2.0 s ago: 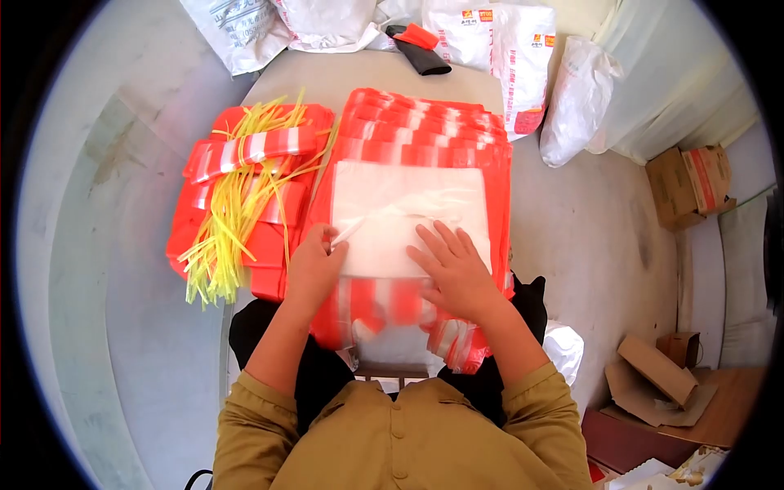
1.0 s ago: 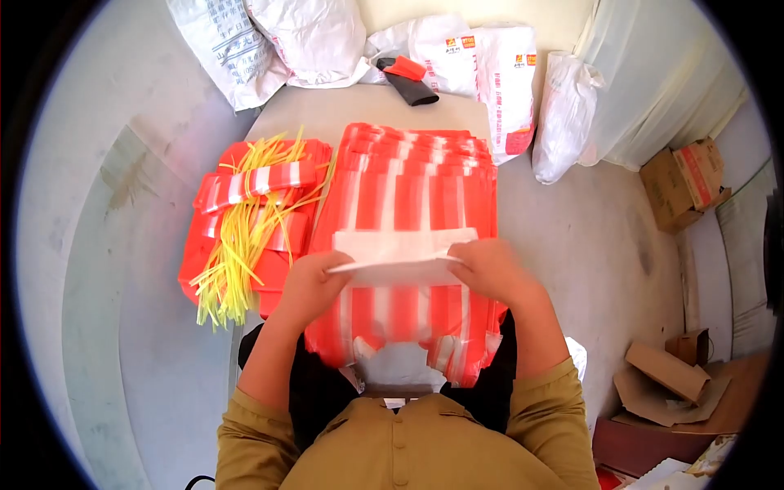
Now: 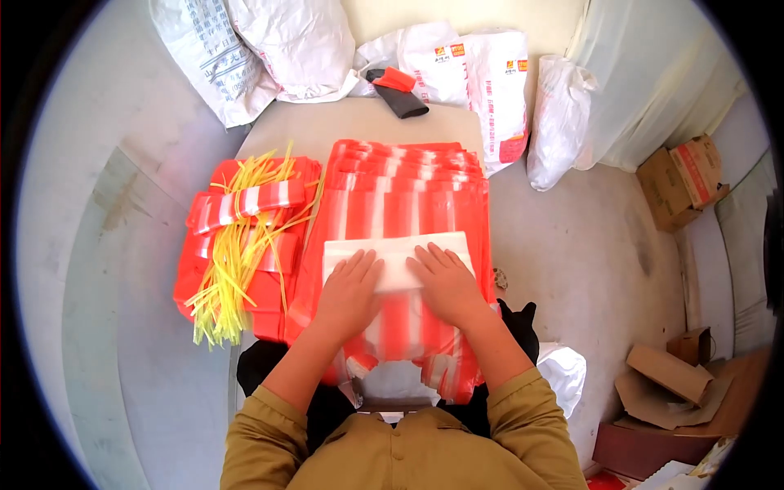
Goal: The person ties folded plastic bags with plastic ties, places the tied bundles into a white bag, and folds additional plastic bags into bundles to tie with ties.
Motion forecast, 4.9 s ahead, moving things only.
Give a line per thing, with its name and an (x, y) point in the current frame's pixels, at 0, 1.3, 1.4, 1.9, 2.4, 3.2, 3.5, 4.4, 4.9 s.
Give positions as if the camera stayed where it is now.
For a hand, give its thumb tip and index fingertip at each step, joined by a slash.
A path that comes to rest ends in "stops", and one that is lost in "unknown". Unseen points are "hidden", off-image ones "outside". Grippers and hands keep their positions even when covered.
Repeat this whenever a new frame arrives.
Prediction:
stack of white plastic bags: (397, 261) (389, 292) (390, 293) (387, 292) (383, 290) (387, 289) (391, 287) (376, 288) (386, 284)
yellow plastic tie: (278, 263) (278, 263) (278, 263) (278, 263) (278, 263) (278, 263) (271, 256) (306, 249) (318, 258)
left hand: (376, 295)/(379, 262) (378, 332)/(382, 311) (381, 333)/(383, 310) (384, 342)/(375, 312) (384, 342)/(372, 309) (317, 308)/(297, 285) (295, 287)/(295, 278) (358, 285)/(379, 290) (371, 296)/(381, 286)
right hand: (426, 285)/(412, 259) (418, 313)/(424, 286) (415, 313)/(422, 287) (403, 299)/(408, 272) (379, 297)/(371, 277) (391, 304)/(412, 259) (394, 297)/(419, 259) (382, 294)/(381, 278) (418, 292)/(417, 277)

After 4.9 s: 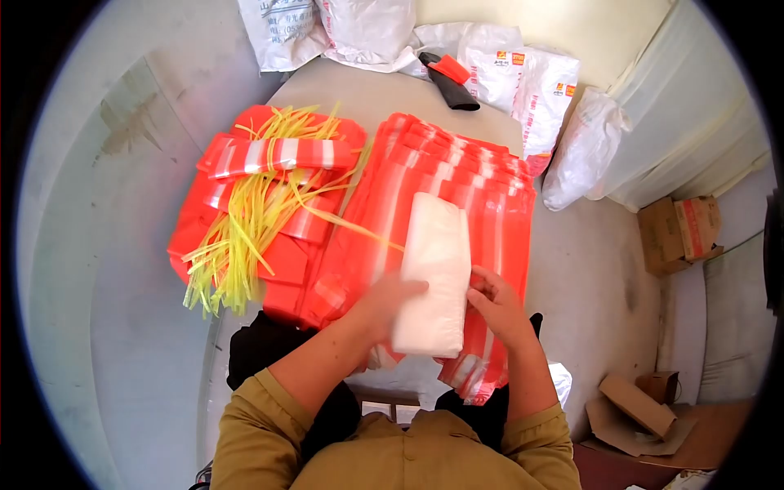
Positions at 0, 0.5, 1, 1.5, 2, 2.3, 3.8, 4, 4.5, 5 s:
yellow plastic tie: (371, 234) (416, 261) (454, 268) (468, 268) (467, 268) (452, 252) (429, 254) stops
left hand: (425, 286)/(430, 276) (414, 292)/(420, 250) (420, 286)/(424, 250) (407, 274)/(407, 237) (391, 258)/(394, 250) (400, 271)/(403, 265) (425, 255)/(429, 246) (418, 253)/(424, 244) (401, 252)/(398, 253) (404, 252)/(394, 252)
right hand: (470, 289)/(467, 273) (513, 279)/(515, 264) (492, 278)/(493, 277) (480, 282)/(480, 264) (479, 267)/(475, 260) (455, 268)/(451, 257) (436, 263)/(437, 257) (444, 260)/(442, 247) (454, 268)/(455, 263) (460, 270)/(462, 265)

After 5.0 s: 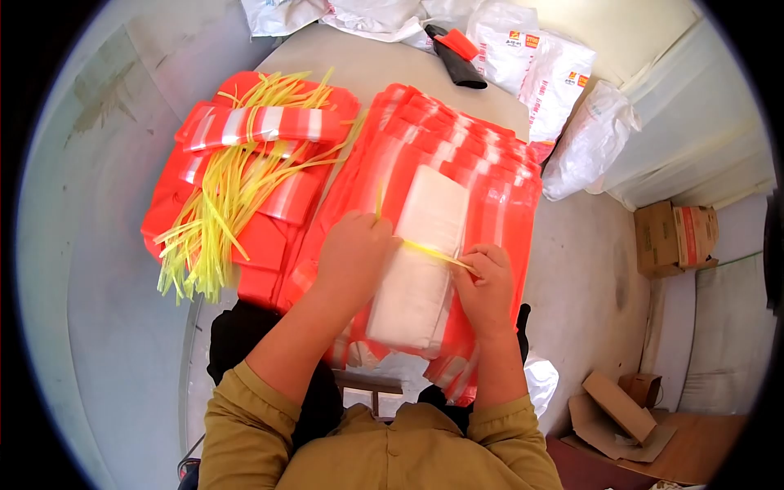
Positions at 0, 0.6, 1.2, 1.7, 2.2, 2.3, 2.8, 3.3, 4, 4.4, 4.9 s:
yellow plastic tie: (424, 250) (416, 242) (435, 245) (428, 242) (425, 237) (425, 229) (427, 239) (421, 243) (418, 244) (417, 252) (426, 256)
left hand: (394, 242)/(383, 243) (405, 251)/(402, 244) (418, 248)/(428, 230) (416, 246)/(413, 244) (413, 244)/(410, 242) (414, 244)/(411, 240) (414, 251)/(413, 245) (409, 247)/(409, 244) (406, 246)/(406, 244) (397, 237)/(396, 235) (399, 273)/(398, 258)
right hand: (456, 266)/(459, 260) (421, 248)/(419, 246) (427, 248)/(420, 246) (423, 253)/(428, 242) (425, 253)/(424, 237) (426, 252)/(420, 232) (428, 252)/(425, 237) (423, 251)/(423, 234) (424, 258)/(421, 250) (426, 272)/(427, 261) (448, 285)/(468, 245)

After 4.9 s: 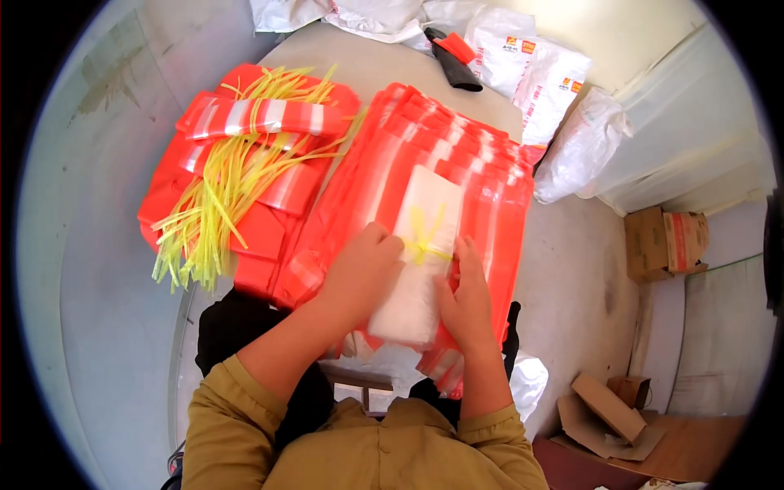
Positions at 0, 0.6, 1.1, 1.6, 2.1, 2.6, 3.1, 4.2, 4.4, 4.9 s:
stack of white plastic bags: (418, 256) (407, 263) (470, 261) (473, 282) (503, 335) (511, 413) (499, 395) (478, 398) stops
yellow plastic tie: (423, 247) (407, 248) (472, 254) (478, 267) (504, 325) (512, 413) (501, 394) (480, 395) stops
left hand: (396, 263)/(395, 248) (399, 264)/(416, 268) (438, 316)/(444, 299) (446, 328)/(454, 310) (460, 398)/(463, 386) (349, 384)/(345, 377) (349, 381)/(347, 374) (351, 380)/(350, 373) (339, 375)/(337, 369) (347, 382)/(344, 375)
right hand: (443, 277)/(463, 237) (456, 264)/(467, 231) (475, 288)/(497, 257) (490, 302)/(510, 275) (501, 375)/(505, 343) (507, 431)/(508, 418) (487, 413)/(489, 407) (445, 417)/(440, 422) (451, 406)/(452, 402) (457, 404)/(450, 404)

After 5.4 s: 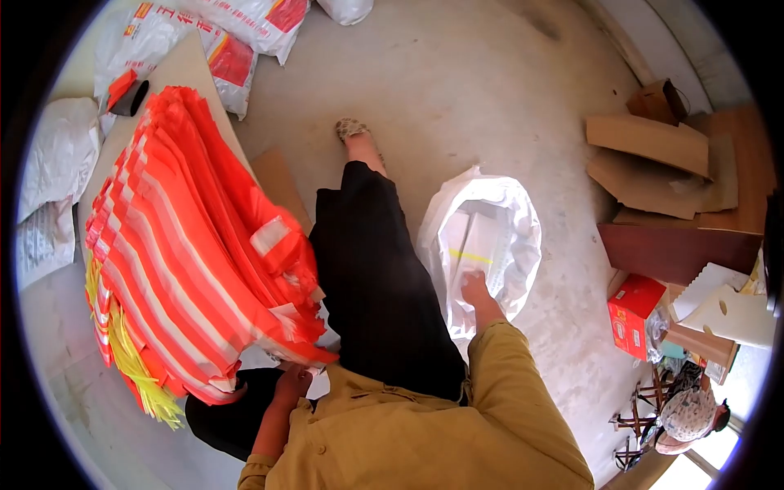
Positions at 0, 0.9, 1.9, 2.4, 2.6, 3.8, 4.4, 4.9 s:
left hand: (308, 375)/(304, 369) (309, 373)/(306, 370) (307, 377)/(304, 368) (307, 377)/(304, 366) (307, 377)/(303, 367) (305, 376)/(302, 366) (307, 374)/(303, 362) (286, 395)/(290, 374)
right hand: (461, 288)/(461, 281) (456, 298)/(454, 288) (287, 308)/(260, 269) (182, 285)/(161, 255) (175, 289)/(154, 261) (155, 305)/(139, 284) (218, 354)/(192, 354) (196, 346)/(188, 333)

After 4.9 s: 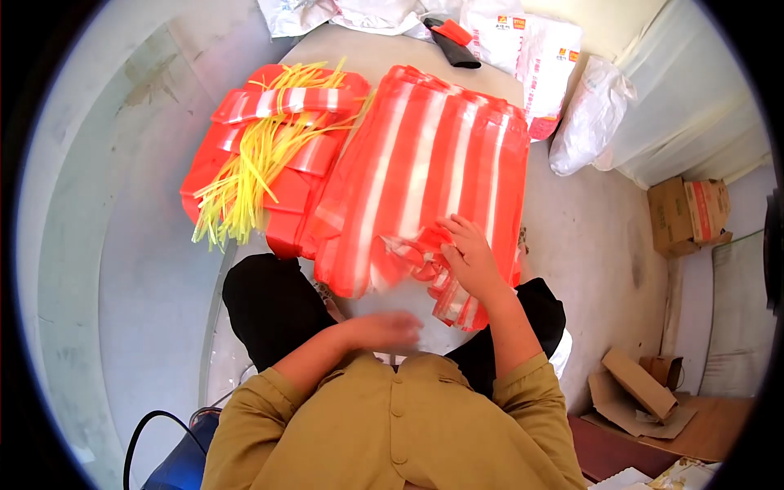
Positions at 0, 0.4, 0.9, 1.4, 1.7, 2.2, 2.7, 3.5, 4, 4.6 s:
left hand: (411, 336)/(419, 327) (402, 244)/(424, 238) (370, 242)/(390, 236) (352, 190)/(349, 179) (360, 224)/(342, 198) (344, 267)/(337, 229) (409, 226)/(413, 203) (414, 255)/(426, 242) (423, 231)/(426, 222) (423, 228)/(426, 223)
right hand: (444, 248)/(439, 235) (439, 262)/(433, 235) (434, 249)/(427, 226) (446, 231)/(439, 221) (438, 237)/(431, 227) (436, 278)/(424, 262) (435, 271)/(425, 260) (446, 250)/(440, 232) (525, 241)/(518, 227) (507, 259)/(515, 238)

